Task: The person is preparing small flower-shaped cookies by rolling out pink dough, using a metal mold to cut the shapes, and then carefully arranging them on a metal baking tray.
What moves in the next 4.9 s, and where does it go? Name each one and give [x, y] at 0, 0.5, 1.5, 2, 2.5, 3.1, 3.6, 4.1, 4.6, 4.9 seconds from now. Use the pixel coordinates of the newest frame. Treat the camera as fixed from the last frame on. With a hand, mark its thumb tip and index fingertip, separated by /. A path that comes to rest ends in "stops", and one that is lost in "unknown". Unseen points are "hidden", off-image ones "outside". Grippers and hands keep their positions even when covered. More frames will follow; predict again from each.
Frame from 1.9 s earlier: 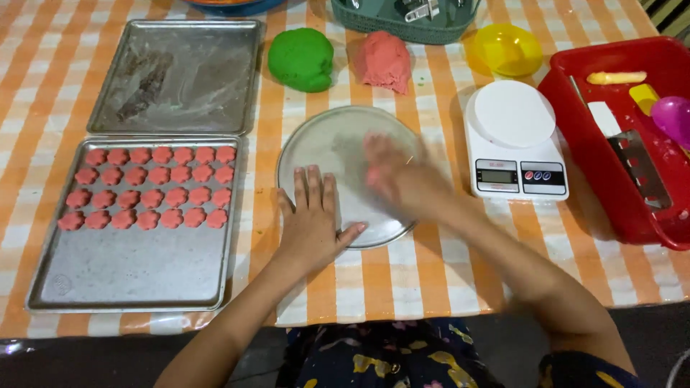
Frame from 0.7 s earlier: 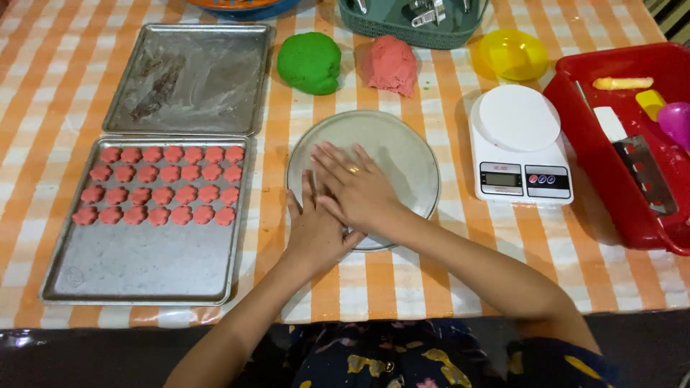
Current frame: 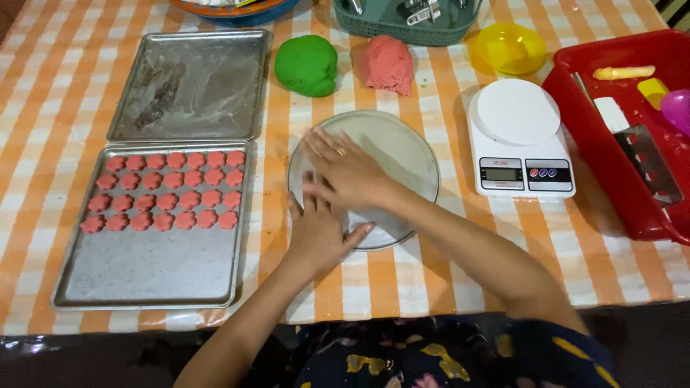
small piece of pink dough: [376, 163] [370, 155] [377, 191] [376, 181] [376, 171] [376, 171] [377, 174] [379, 181] [379, 175] [374, 170]
right hand: [305, 193]/[302, 144] [321, 122]/[328, 107] [350, 192]/[338, 152] [316, 147]/[309, 118] [353, 169]/[345, 148] [357, 169]/[348, 152] [356, 171]/[347, 152] [360, 170]/[359, 138] [372, 173]/[367, 136] [316, 152]/[321, 122]

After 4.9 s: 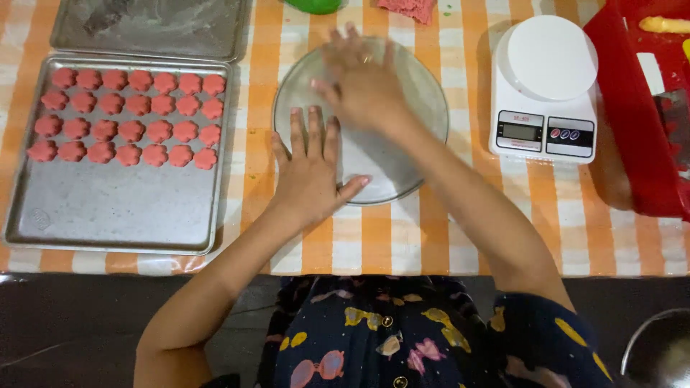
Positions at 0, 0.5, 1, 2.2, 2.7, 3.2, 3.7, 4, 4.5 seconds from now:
small piece of pink dough: [378, 108] [370, 97] [400, 91] hidden [376, 116] [367, 116] [358, 116] [373, 121] [366, 121]
right hand: [311, 81]/[319, 42] [322, 51]/[317, 48] [370, 48]/[367, 34] [327, 101]/[315, 73] [386, 127]/[361, 102] [322, 118]/[323, 84] [318, 107]/[315, 75] [327, 67]/[315, 61] [312, 80]/[310, 49]

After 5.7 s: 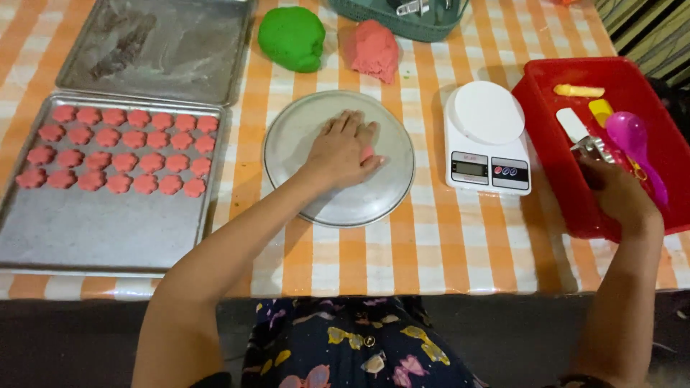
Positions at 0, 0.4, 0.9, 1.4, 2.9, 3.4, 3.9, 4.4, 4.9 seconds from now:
small piece of pink dough: [359, 156] [356, 155] [351, 154] [352, 156] [350, 167] [349, 172] stops
steel rolling pin: hidden hidden [634, 93] [361, 143] [345, 149] [342, 165] [342, 178] [343, 188] [343, 180]
left hand: [385, 156]/[374, 123] [393, 153]/[382, 117] [349, 102]/[350, 65] [335, 129]/[326, 94] [331, 133]/[320, 118] [331, 172]/[319, 135] [334, 201]/[320, 164] [342, 180]/[327, 140] [345, 155]/[333, 118]
right hand: [589, 185]/[569, 158] [600, 186]/[581, 186] [627, 164]/[638, 151] [400, 156]/[392, 139] [378, 123]/[378, 113] [380, 161]/[384, 133] [387, 185]/[385, 151] [374, 173]/[375, 143] [372, 160]/[381, 109]

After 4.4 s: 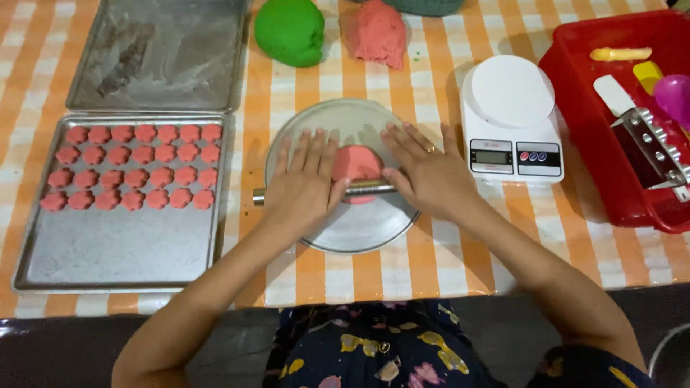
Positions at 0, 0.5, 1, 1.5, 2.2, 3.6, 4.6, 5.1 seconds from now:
small piece of pink dough: [355, 174] [356, 177] [354, 155] [356, 154] [356, 157] [356, 154] [360, 124] [359, 124]
steel rolling pin: [351, 189] [351, 181] [350, 133] [351, 146] [351, 161] [353, 165] [357, 100] [356, 107]
round metal plate: [346, 176] [346, 176] [349, 155] [349, 155] [349, 155] [349, 155] [355, 125] [354, 127]
left hand: [349, 181]/[331, 139] [350, 155]/[336, 115] [323, 68]/[304, 41] [332, 102]/[318, 78] [348, 145]/[327, 101] [339, 158]/[323, 128] [321, 34]/[307, 12] [332, 61]/[323, 36]
right hand: [382, 172]/[383, 138] [380, 157]/[387, 100] [381, 70]/[383, 38] [392, 95]/[393, 73] [385, 138]/[394, 85] [392, 142]/[395, 112] [414, 18]/[414, 6] [402, 54]/[401, 36]

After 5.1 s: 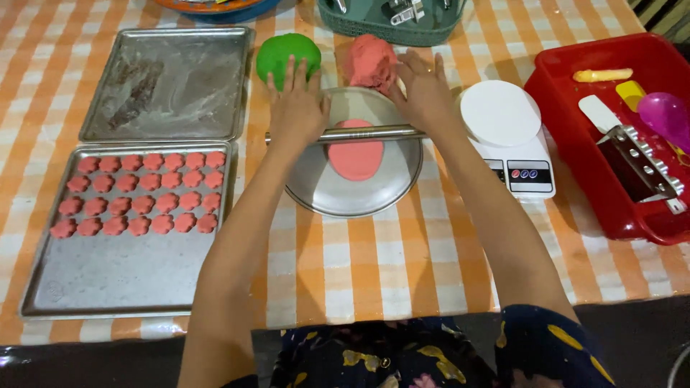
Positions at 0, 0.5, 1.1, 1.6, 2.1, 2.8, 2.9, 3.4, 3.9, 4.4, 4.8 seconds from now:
small piece of pink dough: [355, 150] [357, 150] [356, 151] [356, 150] [357, 150] [357, 151] [357, 161] [357, 172] stops
steel rolling pin: [351, 134] [354, 158] [362, 166] [359, 138] [356, 119] [360, 150] [359, 162] [359, 188] [356, 168] [351, 140] [353, 153]
round metal plate: [350, 152] [351, 151] [346, 152] [352, 151] [352, 153] [351, 154] [350, 164] [346, 174] stops
left hand: [328, 92]/[319, 70] [339, 144]/[324, 121] [350, 179]/[331, 140] [338, 112]/[334, 86] [313, 62]/[304, 32] [334, 138]/[322, 111] [336, 151]/[321, 130] [339, 210]/[324, 166] [335, 164]/[318, 143] [309, 83]/[296, 59] [322, 131]/[320, 109]
right hand: [394, 84]/[391, 68] [393, 131]/[397, 108] [381, 174]/[389, 132] [367, 111]/[381, 78] [379, 60]/[384, 34] [378, 138]/[385, 108] [380, 154]/[385, 119] [392, 202]/[394, 163] [374, 155]/[381, 123] [374, 85]/[378, 67] [377, 130]/[382, 109]

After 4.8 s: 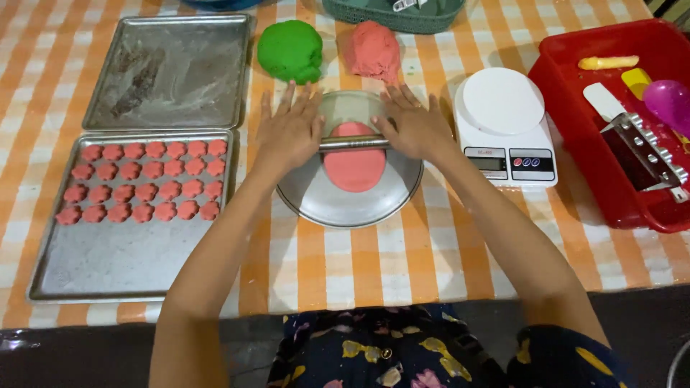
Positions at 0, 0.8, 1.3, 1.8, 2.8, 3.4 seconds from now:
steel rolling pin: [353, 142] [356, 179] [360, 164] [355, 128] [361, 188] [361, 187]
left hand: [321, 119]/[320, 98] [327, 202]/[320, 165] [344, 177]/[318, 143] [315, 74]/[301, 55] [322, 214]/[331, 184] [312, 200]/[324, 180]
right hand: [376, 119]/[381, 97] [398, 204]/[400, 163] [383, 171]/[392, 140] [371, 77]/[380, 48] [420, 192]/[396, 171] [409, 191]/[399, 174]

